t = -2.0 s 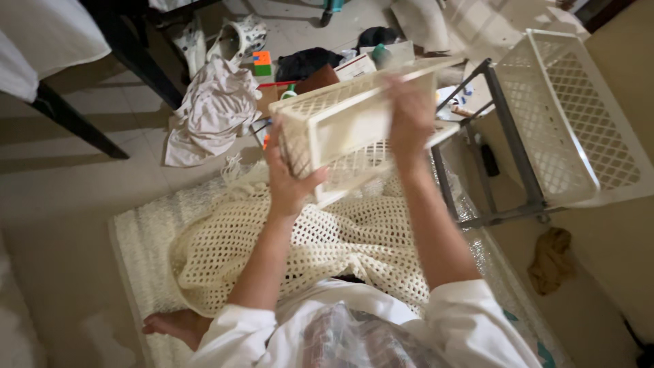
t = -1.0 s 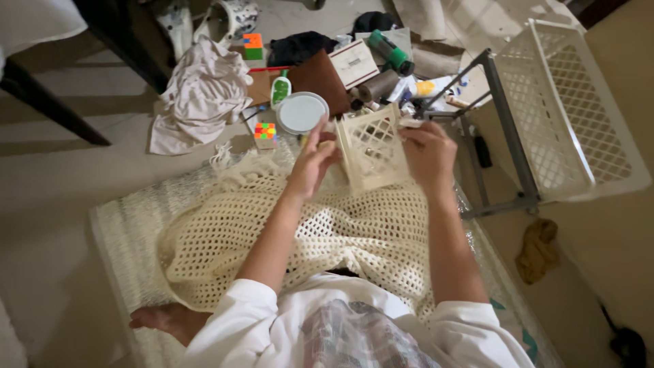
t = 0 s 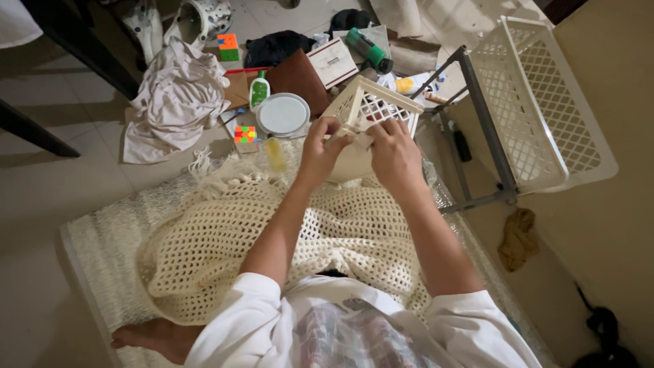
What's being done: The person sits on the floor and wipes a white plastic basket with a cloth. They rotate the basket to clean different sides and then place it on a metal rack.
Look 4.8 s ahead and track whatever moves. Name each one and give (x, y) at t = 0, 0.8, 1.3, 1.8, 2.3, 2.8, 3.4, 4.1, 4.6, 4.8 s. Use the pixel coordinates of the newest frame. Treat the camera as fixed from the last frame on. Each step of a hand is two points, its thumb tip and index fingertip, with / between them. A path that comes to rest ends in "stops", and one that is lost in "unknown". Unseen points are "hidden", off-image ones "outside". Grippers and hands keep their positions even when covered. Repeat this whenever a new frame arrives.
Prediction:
cream plastic lattice basket: (366, 128) (363, 127) (365, 126) (352, 139) (327, 137) (313, 127) (330, 92) (324, 82) (338, 85) (334, 84)
crumpled soiled wipe: (364, 136) (390, 136) (384, 120) (389, 106) (309, 154) (377, 140) (345, 137) (342, 145) (341, 156) (381, 124)
left hand: (350, 139)/(339, 129) (348, 133)/(334, 124) (352, 135)/(342, 121) (324, 133)/(318, 122) (293, 118)/(280, 109) (238, 128)/(241, 121) (247, 141)/(257, 132) (232, 128)/(240, 116) (233, 126)/(241, 111) (233, 126)/(240, 110)
right hand: (374, 143)/(368, 132) (399, 146)/(394, 141) (370, 144)/(371, 138) (400, 134)/(398, 127) (318, 162)/(310, 153) (379, 156)/(381, 148) (342, 141)/(344, 135) (345, 148)/(340, 142) (349, 152)/(342, 152) (371, 134)/(366, 135)

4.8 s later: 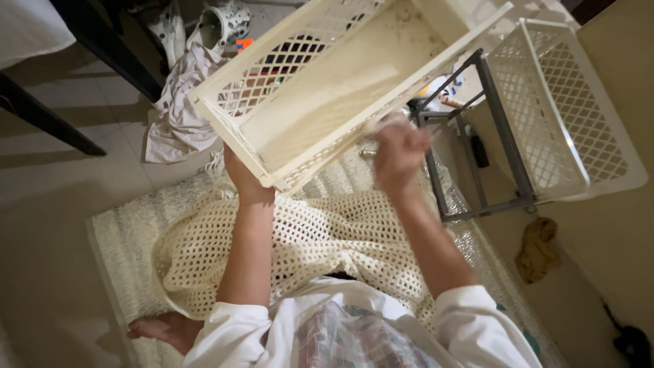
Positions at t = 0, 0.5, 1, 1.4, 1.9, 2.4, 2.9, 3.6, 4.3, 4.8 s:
cream plastic lattice basket: (337, 84) (344, 85) (337, 87) (332, 89) (338, 98) (361, 120) (363, 130) (360, 125) (379, 118) (424, 97)
crumpled soiled wipe: (386, 123) (339, 167) (453, 76) (401, 122) (382, 130) (373, 132) (366, 134) hidden hidden hidden
left hand: (238, 131)/(244, 114) (240, 131)/(249, 115) (222, 139)/(239, 119) (240, 135)/(239, 121) (234, 129)/(238, 114) (265, 130)/(268, 117) (257, 129)/(260, 116) (248, 135)/(250, 122) (277, 130)/(277, 116) (308, 155)/(317, 142)
right hand: (377, 133)/(372, 135) (336, 162)/(331, 166) (445, 85)/(443, 84) (399, 127)/(401, 124) (386, 131)/(386, 127) (320, 130)/(315, 119) (370, 142)/(365, 144) (379, 117)/(371, 118) (348, 117)/(351, 103) (398, 84)/(397, 73)

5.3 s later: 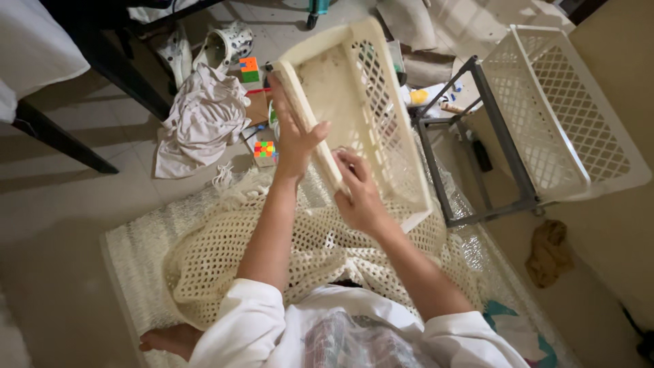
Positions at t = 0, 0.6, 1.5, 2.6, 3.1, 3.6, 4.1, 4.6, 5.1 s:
cream plastic lattice basket: (353, 123) (376, 155) (364, 164) (373, 179) (371, 174) (368, 173) (354, 162) (377, 164) (368, 165)
crumpled soiled wipe: hidden (380, 84) (331, 148) hidden (367, 104) (326, 126) (330, 196) (395, 95) (371, 102)
left hand: (329, 125)/(270, 71) (362, 176)/(314, 112) (325, 172)/(308, 119) (347, 179)/(316, 111) (338, 178)/(314, 117) (329, 180)/(317, 124) (318, 171)/(287, 108) (371, 187)/(328, 113) (362, 184)/(322, 120)
right hand: (335, 190)/(329, 160) (364, 128)/(370, 97) (338, 172)/(322, 160) (331, 139)/(331, 119) (355, 118)/(355, 102) (327, 133)/(328, 120) (336, 209)/(327, 196) (403, 98)/(408, 78) (372, 117)/(368, 107)

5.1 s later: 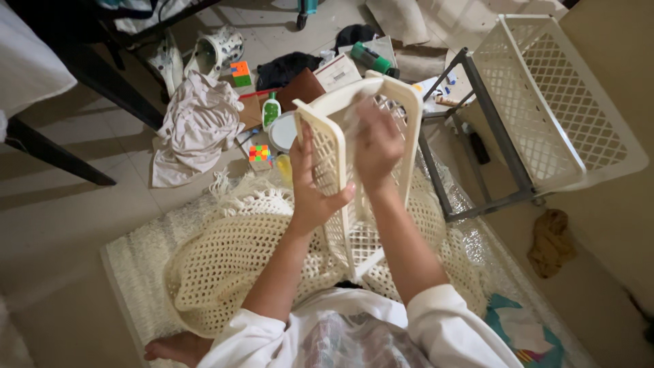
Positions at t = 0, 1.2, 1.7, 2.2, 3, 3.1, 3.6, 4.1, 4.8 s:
cream plastic lattice basket: (358, 169) (329, 138) (336, 169) (337, 170) (312, 133) (318, 134) (305, 151) (329, 146) (408, 151)
crumpled soiled wipe: (358, 107) (319, 163) (299, 143) (296, 161) (323, 137) (325, 136) (339, 124) hidden hidden
clean white wipe: (523, 328) (523, 328) (523, 328) (523, 328) (523, 328) (523, 328) (523, 328) (523, 328) (558, 326)
left hand: (354, 187)/(310, 127) (301, 170)/(250, 113) (293, 191)/(285, 156) (287, 175)/(307, 160) (302, 158)/(233, 116) (308, 166)/(240, 121) (295, 165)/(229, 149) (307, 165)/(253, 144) (365, 156)/(320, 133)
right hand: (360, 122)/(355, 112) (346, 144)/(332, 129) (307, 143)/(296, 128) (306, 166)/(297, 157) (322, 190)/(321, 186) (317, 197)/(316, 195) (354, 119)/(351, 110) (410, 142)/(409, 128) (534, 322)/(544, 317)

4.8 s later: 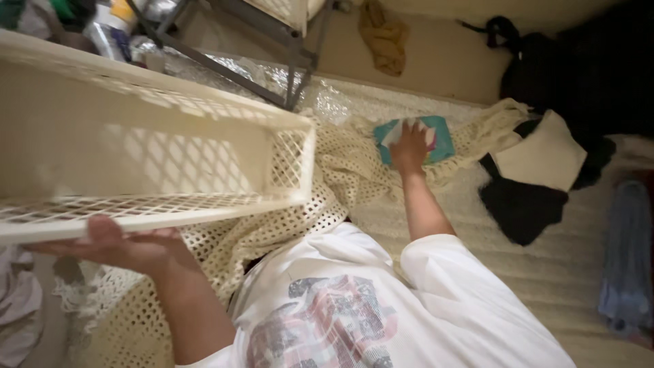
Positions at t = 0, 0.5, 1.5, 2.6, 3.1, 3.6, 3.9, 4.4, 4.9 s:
cream plastic lattice basket: (143, 148) (139, 160) (98, 221) (155, 192) (96, 238) (84, 243) (99, 229) (73, 225) (100, 213)
clean white wipe: (409, 131) (251, 155) (75, 274) outside hidden outside outside hidden outside
left hand: (90, 218)/(18, 242) (148, 223)/(57, 255) (62, 292)/outside (114, 252)/(56, 217) (123, 273)/(2, 259) (139, 246)/(6, 260) (110, 268)/outside (80, 280)/outside (16, 299)/outside
right hand: (398, 137)/(401, 127) (277, 162)/(275, 154) (187, 237)/(143, 229) (55, 298)/outside outside (71, 140)/(41, 103) (37, 197)/(12, 137) (53, 154)/(3, 120) (54, 199)/outside

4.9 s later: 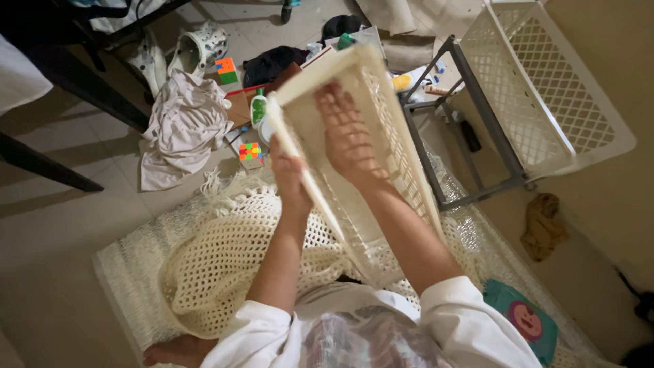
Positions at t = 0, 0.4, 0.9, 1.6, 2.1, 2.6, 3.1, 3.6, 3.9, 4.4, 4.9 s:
cream plastic lattice basket: (353, 158) (321, 155) (320, 136) (322, 136) (364, 153) (347, 159) (347, 173) (347, 163) (358, 146) (369, 138) (376, 132)
clean white wipe: (329, 88) (307, 168) (295, 148) (326, 175) (321, 181) (316, 186) (311, 192) (417, 149) (423, 126) (431, 92) (414, 28)
left hand: (291, 159)/(277, 124) (250, 150)/(261, 133) (260, 152)/(239, 123) (294, 169)/(226, 129) (334, 182)/(278, 127) (322, 182)/(263, 145) (259, 180)/(248, 139) (275, 176)/(265, 158) (282, 187)/(272, 166) (297, 183)/(289, 164) (299, 183)/(292, 163)
right hand: (330, 132)/(318, 101) (327, 185)/(302, 164) (309, 180)/(304, 158) (330, 204)/(322, 185) (326, 137)/(336, 104) (329, 215)/(330, 179) (339, 212)/(311, 192) (378, 165)/(380, 159) (393, 119)/(399, 105) (423, 111)/(423, 100) (399, 84)/(402, 68)

